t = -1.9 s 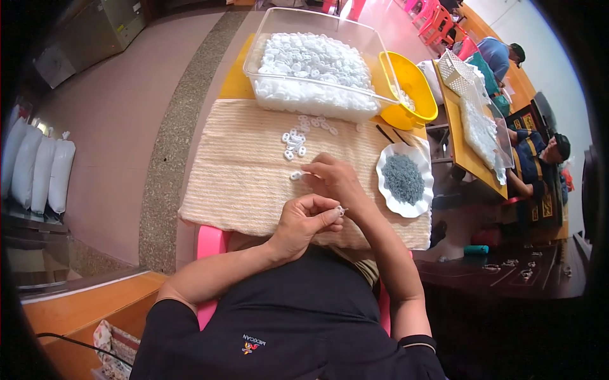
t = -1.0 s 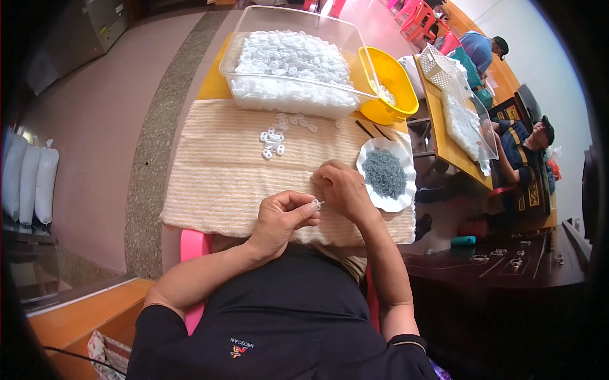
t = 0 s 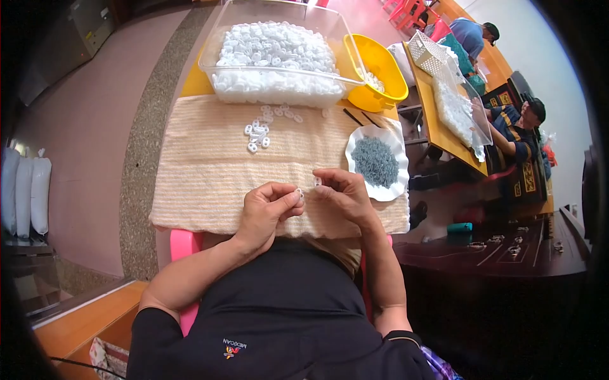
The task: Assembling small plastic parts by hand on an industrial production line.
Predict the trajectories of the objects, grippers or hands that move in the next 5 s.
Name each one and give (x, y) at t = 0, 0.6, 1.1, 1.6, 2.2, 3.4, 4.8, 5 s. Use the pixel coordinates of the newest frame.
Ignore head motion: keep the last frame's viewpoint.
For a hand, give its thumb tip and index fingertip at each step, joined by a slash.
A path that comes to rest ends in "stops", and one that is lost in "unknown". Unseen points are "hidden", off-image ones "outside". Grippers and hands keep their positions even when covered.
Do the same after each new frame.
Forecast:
small translucent plastic base with gray pins: (300, 193) (302, 195) (304, 193) (304, 195) (305, 196) (308, 199) (385, 104) hidden
white oval two-hole plastic cap: (318, 181) (313, 189) (313, 189) (312, 191) (310, 194) (310, 197) (385, 102) hidden
right hand: (317, 189)/(314, 175) (315, 196)/(310, 181) (316, 196)/(310, 182) (315, 197)/(309, 183) (311, 202)/(305, 188) (313, 203)/(306, 192) (384, 104)/(384, 98) (393, 87)/(399, 82)

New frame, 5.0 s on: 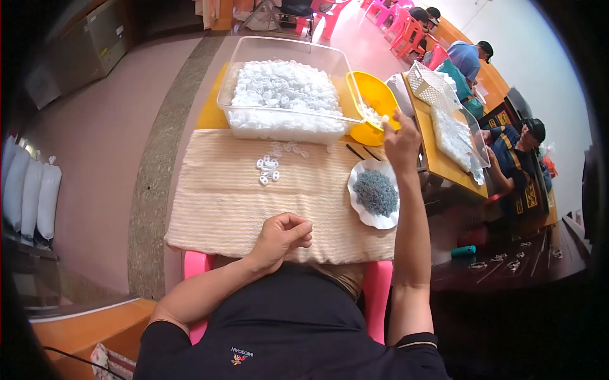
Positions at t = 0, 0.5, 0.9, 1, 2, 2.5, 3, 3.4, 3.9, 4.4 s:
small translucent plastic base: hidden hidden hidden hidden hidden (289, 175) (289, 175) (299, 211) (299, 217) (302, 220)
left hand: (308, 224)/(308, 225) (307, 227)/(308, 227) (308, 227)/(308, 228) (308, 227)/(308, 228) (308, 225)/(307, 226) (308, 225)/(307, 226) (307, 225)/(307, 226) (300, 217)/(301, 214) (296, 220)/(299, 219) (302, 226)/(302, 217)
right hand: (387, 121)/(393, 115) (299, 160)/(296, 148) (288, 176)/(281, 167) (290, 177)/(283, 168) (296, 180)/(298, 176) (305, 175)/(301, 168) (293, 179)/(292, 176) (306, 204)/(305, 203) (304, 220)/(302, 222) (308, 220)/(306, 221)

